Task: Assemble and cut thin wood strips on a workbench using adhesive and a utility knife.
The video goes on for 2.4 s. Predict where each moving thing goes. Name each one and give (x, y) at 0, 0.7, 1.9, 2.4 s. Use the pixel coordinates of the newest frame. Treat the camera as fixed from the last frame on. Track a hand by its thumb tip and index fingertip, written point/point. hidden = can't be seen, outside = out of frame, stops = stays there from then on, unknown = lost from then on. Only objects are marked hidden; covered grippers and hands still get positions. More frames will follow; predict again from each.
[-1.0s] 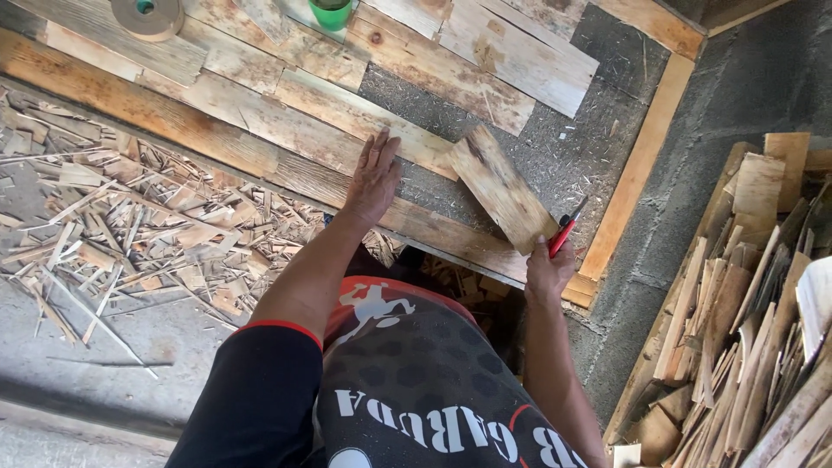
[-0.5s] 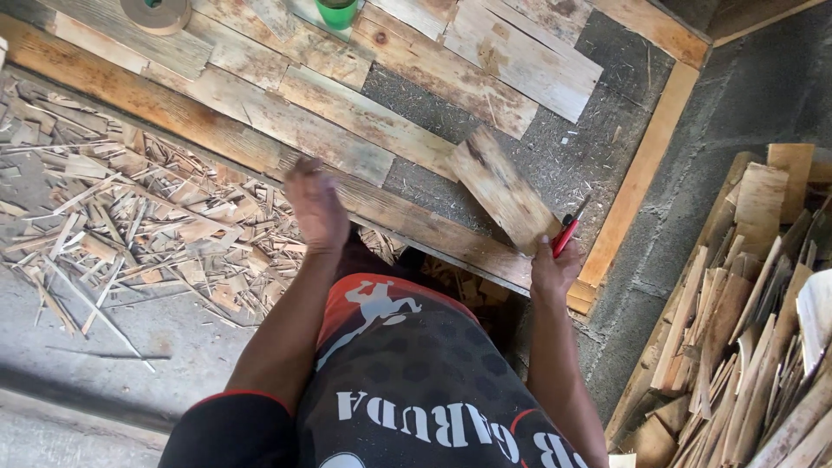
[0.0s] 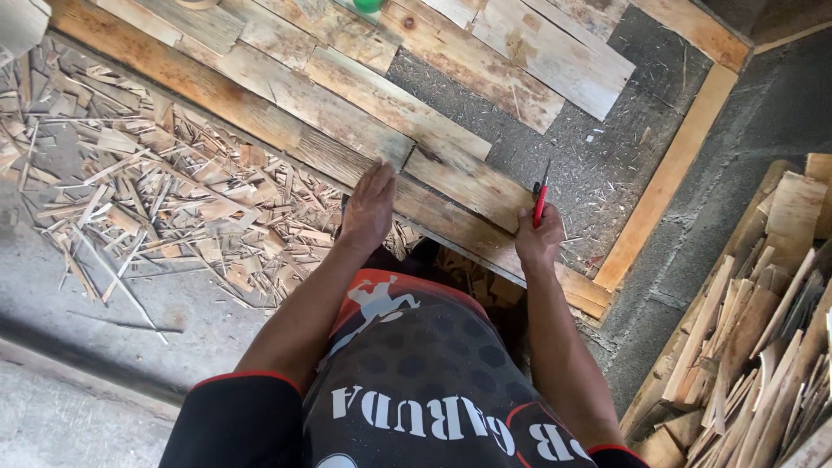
short stained wood strip: (469, 183) (464, 183) (466, 186) (445, 187)
red utility knife: (541, 198) (531, 199) (531, 201) (449, 164)
left hand: (380, 190)/(391, 173) (399, 207)/(406, 176) (409, 210)/(425, 170) (407, 219)/(422, 174)
right hand: (521, 211)/(527, 216) (518, 210)/(526, 206) (516, 210)/(535, 199) (461, 173)/(458, 161)

